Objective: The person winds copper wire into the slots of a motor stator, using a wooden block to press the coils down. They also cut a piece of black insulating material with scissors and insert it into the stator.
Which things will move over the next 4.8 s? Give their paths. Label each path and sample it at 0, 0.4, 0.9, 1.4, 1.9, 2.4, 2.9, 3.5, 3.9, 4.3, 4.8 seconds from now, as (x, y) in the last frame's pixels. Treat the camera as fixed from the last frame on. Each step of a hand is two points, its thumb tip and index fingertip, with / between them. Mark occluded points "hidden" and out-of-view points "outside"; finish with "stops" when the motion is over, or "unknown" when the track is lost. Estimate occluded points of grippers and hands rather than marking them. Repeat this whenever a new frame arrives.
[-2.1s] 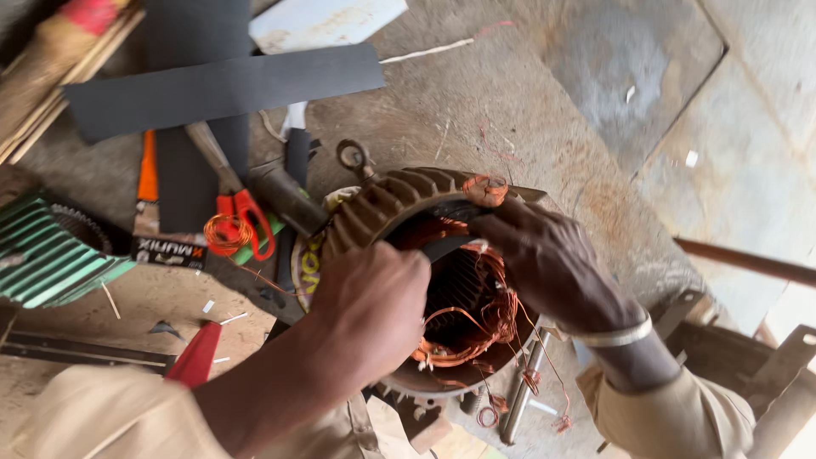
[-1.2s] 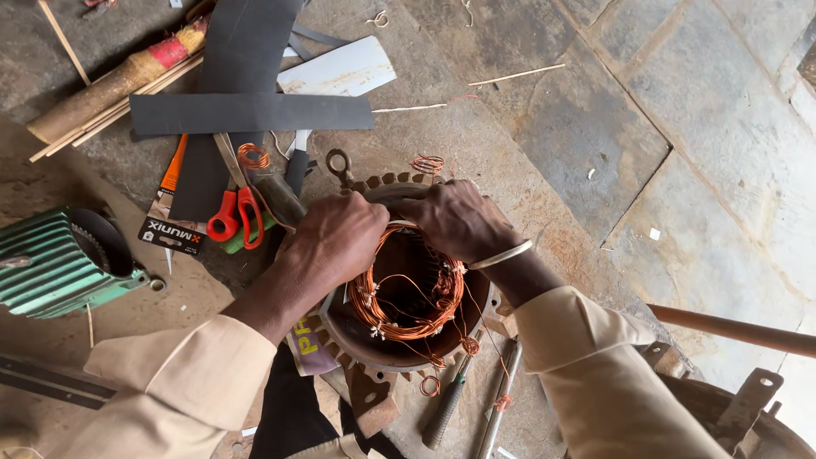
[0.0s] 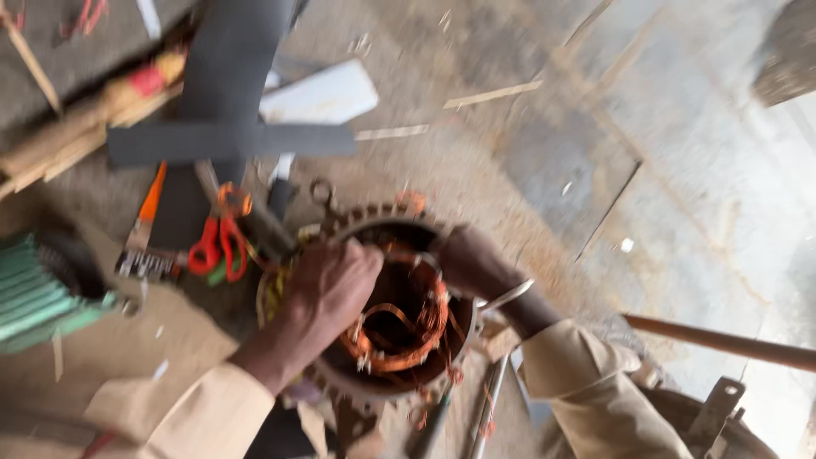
motor stator with copper windings: (389, 303) (393, 308) (384, 303) (379, 299) (392, 294) (384, 297) (382, 293) (392, 285) (391, 291) (384, 296) (395, 286)
cream insulating paper strip: (408, 256) hidden hidden hidden hidden hidden hidden (396, 231) (395, 237) hidden hidden
left hand: (352, 262)/(344, 264) (366, 278)/(356, 276) (333, 272)/(334, 278) (338, 248)/(339, 253) (377, 261)/(375, 273) (344, 258)/(344, 263) (336, 257)/(338, 263) (342, 262)/(339, 265) (351, 239)/(350, 246) (373, 236)/(363, 245) (375, 224)/(367, 235)
right hand: (442, 255)/(436, 256) (415, 248)/(398, 256) (359, 248)/(341, 245) (407, 239)/(408, 241) (406, 228)/(384, 215) (353, 233)/(332, 248) (342, 227)/(322, 231) (423, 232)/(420, 233) (424, 238)/(414, 229) (413, 239)/(413, 242) (418, 227)/(413, 221)

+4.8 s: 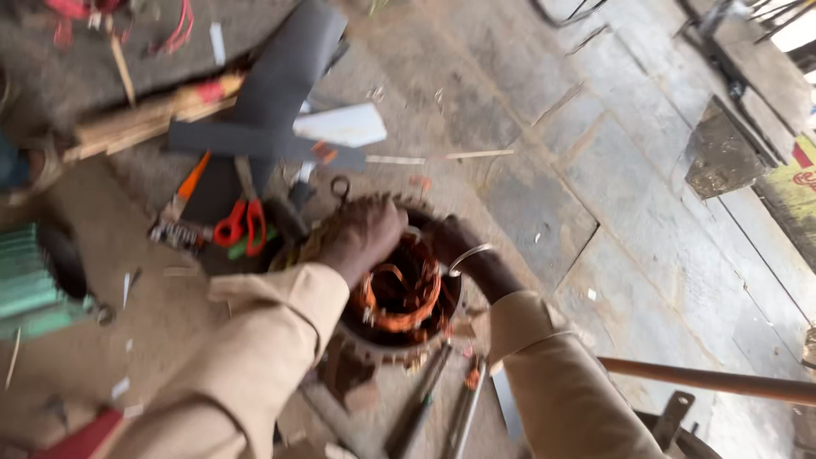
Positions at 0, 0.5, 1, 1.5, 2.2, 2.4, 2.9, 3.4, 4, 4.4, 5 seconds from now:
motor stator with copper windings: (393, 278) (386, 279) (389, 300) (391, 300) (404, 289) (399, 284) (396, 289) (398, 291) (402, 290) (389, 281) (395, 284)
cream insulating paper strip: hidden hidden hidden hidden hidden hidden (427, 244) (441, 251) (447, 251) (431, 245) (431, 241)
left hand: (382, 220)/(374, 228) (389, 241)/(369, 238) (350, 260)/(368, 240) (359, 249)/(369, 236) (395, 215)/(400, 214) (391, 192)/(379, 200) (406, 234)/(408, 232) (406, 223)/(405, 228) (404, 237)/(407, 229) (374, 224)/(368, 227) (371, 235)/(370, 223)
right hand: (416, 229)/(411, 225) (390, 226)/(380, 214) (395, 244)/(389, 242) (413, 258)/(405, 255) (447, 251)/(441, 244) (442, 243)/(429, 227) (449, 266)/(454, 261) (451, 262)/(463, 273) (463, 259)/(461, 259) (370, 287)/(381, 293) (349, 279)/(365, 290)

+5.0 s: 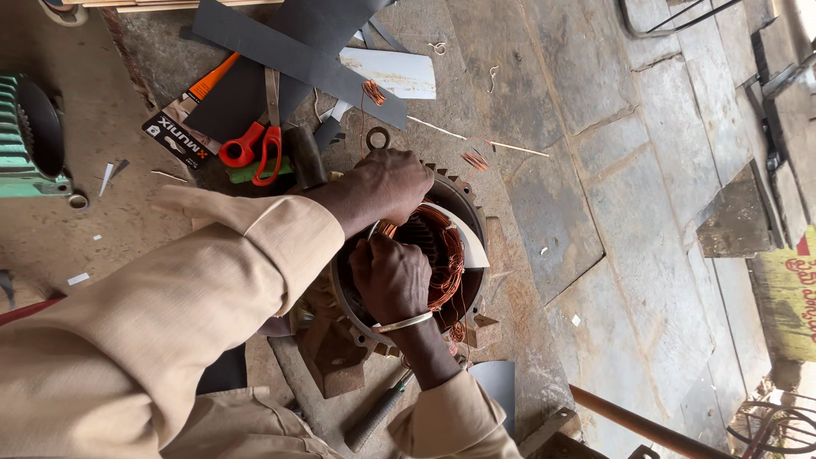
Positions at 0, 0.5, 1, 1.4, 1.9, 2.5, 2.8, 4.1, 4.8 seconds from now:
motor stator with copper windings: (405, 261) (406, 260) (407, 255) (402, 256) (400, 243) (401, 253) (397, 258) (410, 257) (402, 258)
cream insulating paper strip: (456, 227) (431, 213) (423, 216) (417, 219) (429, 218) (443, 218) (347, 283) hidden (455, 235)
left hand: (394, 202)/(396, 188) (422, 203)/(401, 209) (384, 204)/(384, 207) (364, 204)/(358, 209) (382, 219)/(365, 223) (393, 195)/(373, 208) (390, 183)/(376, 186) (412, 204)/(439, 191) (395, 222)/(388, 208)
right hand: (360, 243)/(373, 259) (420, 262)/(406, 253) (449, 227)/(449, 208) (442, 221)/(426, 217) (439, 212)/(430, 205) (449, 217)/(449, 210) (454, 226)/(462, 236) (462, 219)/(464, 228) (454, 237)/(463, 226)

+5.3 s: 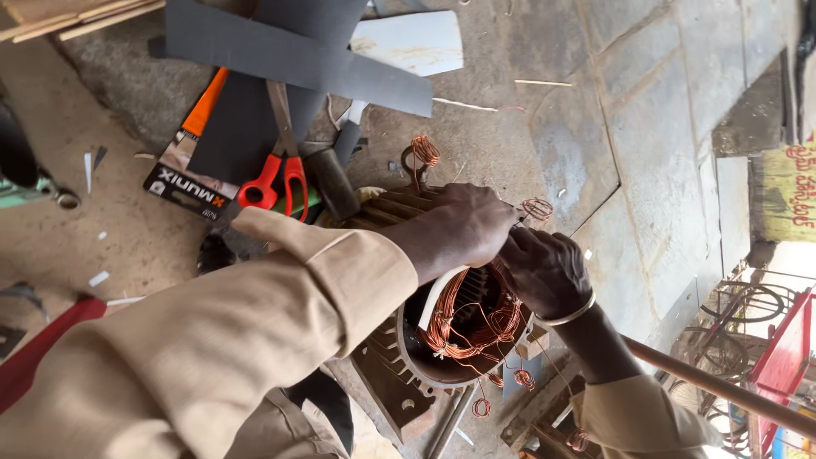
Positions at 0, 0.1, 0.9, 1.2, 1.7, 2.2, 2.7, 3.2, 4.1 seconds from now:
motor stator with copper windings: (446, 293) (445, 292) (477, 298) (467, 300) (468, 299) (468, 300) (468, 300) (467, 300) (438, 328)
cream insulating paper strip: (440, 287) (432, 300) (672, 362) outside (489, 382) outside outside (377, 451) (538, 445)
left hand: (484, 248)/(479, 235) (487, 245)/(476, 232) (455, 224)/(452, 234) (442, 257)/(435, 197) (421, 266)/(447, 190) (408, 210)/(403, 173) (428, 169)/(432, 168) (521, 202)/(500, 224) (353, 246)/(350, 249)
right hand: (494, 258)/(497, 244) (502, 257)/(499, 249) (643, 381)/(651, 375) (528, 403)/(526, 399) (495, 391)/(493, 397) (513, 455)/(514, 452) (432, 453)/(420, 412) (390, 440)/(389, 396) (546, 416)/(541, 396)

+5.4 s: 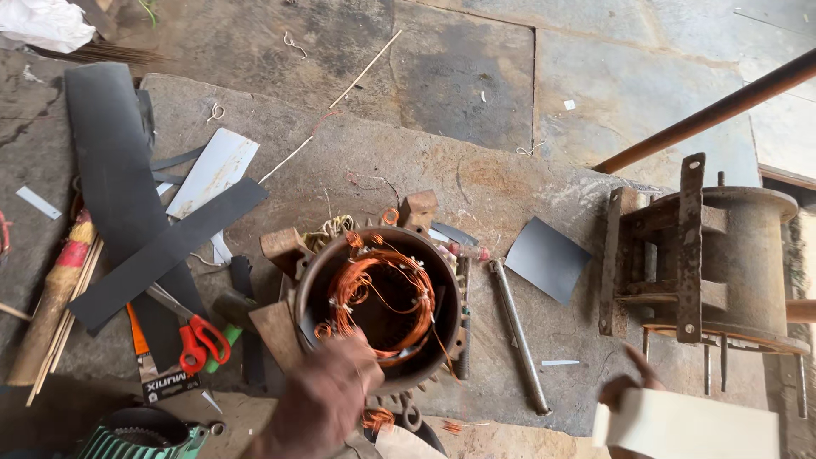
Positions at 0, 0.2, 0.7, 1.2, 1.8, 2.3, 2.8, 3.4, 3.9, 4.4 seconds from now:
motor stator with copper windings: (376, 309) (361, 295) (352, 285) (351, 276) (373, 306) (367, 272) (364, 250) (338, 303) (360, 309) (369, 308)
cream insulating paper strip: (689, 427) (555, 388) (468, 309) (514, 312) (536, 378) (531, 424) (507, 222) (382, 260) (424, 228) (416, 277)
left hand: (361, 362)/(373, 350) (342, 336)/(356, 315) (362, 312)/(366, 304) (359, 302)/(366, 278) (364, 251)/(346, 257) (402, 321)/(390, 261) (391, 281)/(395, 231) (352, 282)/(351, 298) (376, 312)/(372, 316) (392, 321)/(386, 319)
right hand: (607, 363)/(616, 345) (548, 351)/(535, 326) (401, 288)/(406, 274) (447, 326)/(439, 313) (460, 390)/(451, 393) (573, 379)/(556, 391) (467, 273)/(473, 263) (396, 263)/(382, 255) (416, 270)/(399, 264) (420, 276)/(402, 270)

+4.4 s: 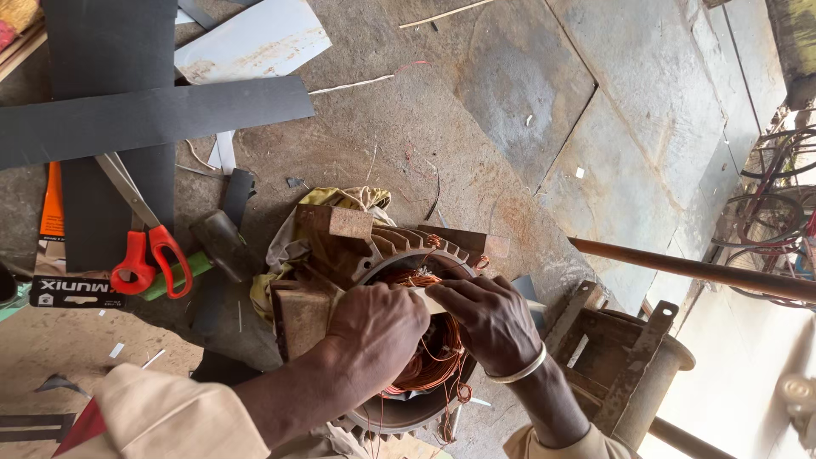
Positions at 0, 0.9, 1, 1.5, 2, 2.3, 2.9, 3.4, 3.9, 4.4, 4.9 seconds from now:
motor stator with copper windings: (402, 331) (399, 330) (396, 331) (391, 335) (401, 336) (435, 310) (399, 310) (398, 308) (403, 321) (374, 305) (378, 308)
cream insulating paper strip: (436, 300) (433, 296) (433, 298) (451, 304) (487, 350) (540, 343) (520, 326) (536, 315) (363, 275) (393, 323) (333, 299)
left hand: (386, 327)/(378, 319) (379, 325)/(383, 296) (388, 323)/(388, 299) (417, 300)/(399, 300) (450, 304)/(451, 294) (413, 321)/(431, 298) (376, 363)/(383, 342) (356, 363)/(359, 349) (340, 338)/(343, 298) (306, 350)/(323, 294) (292, 349)/(338, 293)
right hand: (444, 304)/(429, 289) (467, 300)/(459, 285) (461, 311)/(461, 286) (462, 314)/(453, 306) (496, 360)/(495, 343) (498, 386)/(508, 368) (474, 361)/(478, 346) (478, 362)/(479, 348) (456, 337)/(470, 322) (434, 345)/(432, 339) (412, 370)/(411, 357)

